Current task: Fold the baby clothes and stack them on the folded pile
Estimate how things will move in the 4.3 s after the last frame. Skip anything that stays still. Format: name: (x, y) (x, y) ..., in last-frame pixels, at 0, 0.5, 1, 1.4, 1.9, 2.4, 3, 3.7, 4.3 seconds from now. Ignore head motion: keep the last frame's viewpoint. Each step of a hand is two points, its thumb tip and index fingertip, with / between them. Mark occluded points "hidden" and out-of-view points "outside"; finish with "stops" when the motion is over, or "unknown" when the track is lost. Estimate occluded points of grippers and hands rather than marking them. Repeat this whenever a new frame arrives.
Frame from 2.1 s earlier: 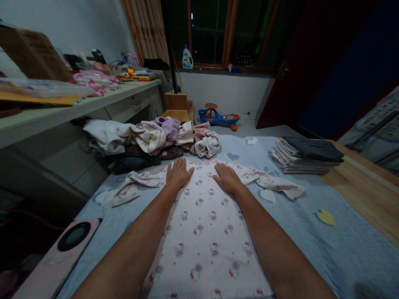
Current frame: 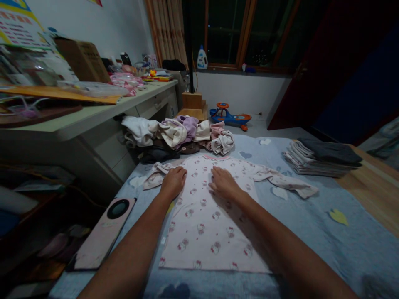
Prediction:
left hand: (185, 176)/(187, 174) (187, 185)/(183, 174) (183, 186)/(187, 178) (183, 186)/(188, 178) (182, 186)/(186, 181) stops
right hand: (211, 185)/(211, 171) (203, 195)/(203, 182) (200, 200)/(193, 196) (189, 225)/(183, 211) (189, 240)/(175, 230) (182, 246)/(169, 229) (184, 231)/(178, 209) (181, 243)/(168, 230) (179, 251)/(166, 245)

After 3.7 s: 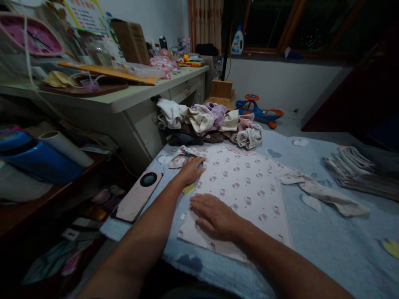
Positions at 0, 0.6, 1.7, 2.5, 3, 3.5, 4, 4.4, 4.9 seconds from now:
left hand: (203, 169)/(206, 160) (204, 169)/(206, 159) (209, 171)/(213, 167) (223, 186)/(221, 171) (222, 185)/(218, 170) (220, 184)/(218, 170) (216, 184)/(216, 171) stops
right hand: (199, 222)/(189, 207) (197, 228)/(186, 220) (210, 199)/(206, 190) (251, 187)/(258, 176) (255, 187)/(263, 177) stops

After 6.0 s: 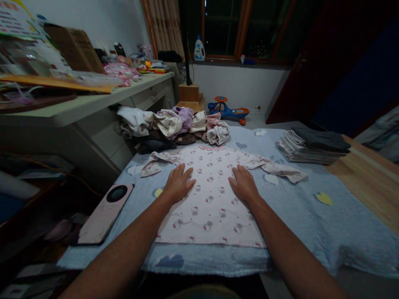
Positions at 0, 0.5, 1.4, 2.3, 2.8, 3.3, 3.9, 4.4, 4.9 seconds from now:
left hand: (193, 180)/(192, 170) (192, 181)/(191, 170) (186, 175)/(184, 166) (187, 175)/(185, 167) (186, 175)/(190, 168) (200, 190)/(199, 176) (206, 207)/(208, 190) (203, 220)/(208, 195) (196, 225)/(202, 198)
right hand: (231, 178)/(233, 169) (230, 178)/(233, 169) (231, 177)/(233, 169) (232, 178)/(234, 170) (232, 178)/(234, 170) (232, 178)/(236, 168) (220, 191)/(217, 182) (218, 201)/(217, 185) (225, 213)/(224, 190)

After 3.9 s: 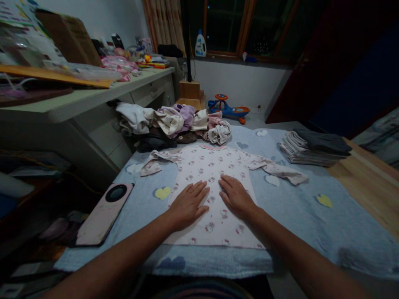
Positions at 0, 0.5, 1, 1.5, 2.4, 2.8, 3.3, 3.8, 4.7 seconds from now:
left hand: (208, 207)/(210, 190) (205, 221)/(209, 196) (197, 226)/(204, 198) (198, 213)/(202, 197) (205, 234)/(217, 216) (199, 235)/(213, 221) (196, 229)/(205, 229) (205, 230)/(208, 205) (219, 226)/(218, 201)
right hand: (222, 192)/(219, 183) (219, 202)/(218, 186) (227, 214)/(226, 191) (228, 231)/(223, 203) (225, 229)/(220, 204) (229, 224)/(218, 210) (225, 236)/(216, 221) (213, 233)/(206, 208) (232, 221)/(224, 210)

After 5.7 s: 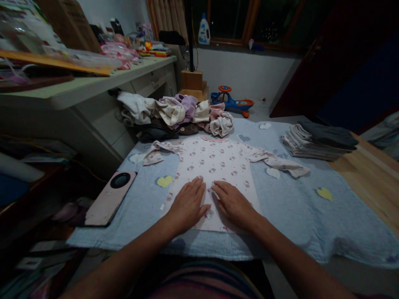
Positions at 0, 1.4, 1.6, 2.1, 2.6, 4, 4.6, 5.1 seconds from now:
left hand: (207, 204)/(205, 185) (203, 209)/(211, 198) (206, 216)/(210, 193) (207, 215)/(207, 189) (205, 209)/(207, 189) (196, 207)/(198, 187) (209, 191)/(205, 175) (204, 192)/(202, 175)
right hand: (218, 200)/(211, 190) (228, 199)/(217, 185) (217, 202)/(214, 186) (214, 218)/(207, 199) (214, 220)/(208, 198) (233, 213)/(241, 190) (211, 186)/(208, 171) (227, 184)/(230, 171)

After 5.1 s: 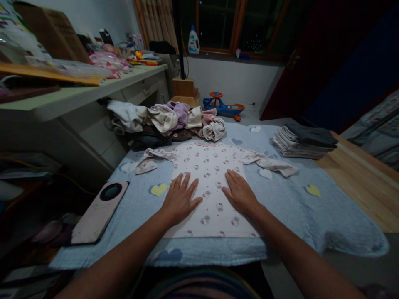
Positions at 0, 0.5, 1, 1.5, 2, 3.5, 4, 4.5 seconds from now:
left hand: (200, 197)/(197, 181) (217, 218)/(217, 195) (191, 209)/(191, 189) (202, 189)/(201, 175) (200, 190)/(198, 175) (201, 167)/(198, 157) (204, 161)/(203, 152) (202, 160)/(200, 152)
right hand: (223, 188)/(225, 174) (220, 206)/(220, 185) (229, 237)/(223, 202) (206, 188)/(208, 170) (220, 176)/(225, 164) (215, 164)/(222, 154) (219, 164)/(218, 155) (221, 159)/(226, 152)

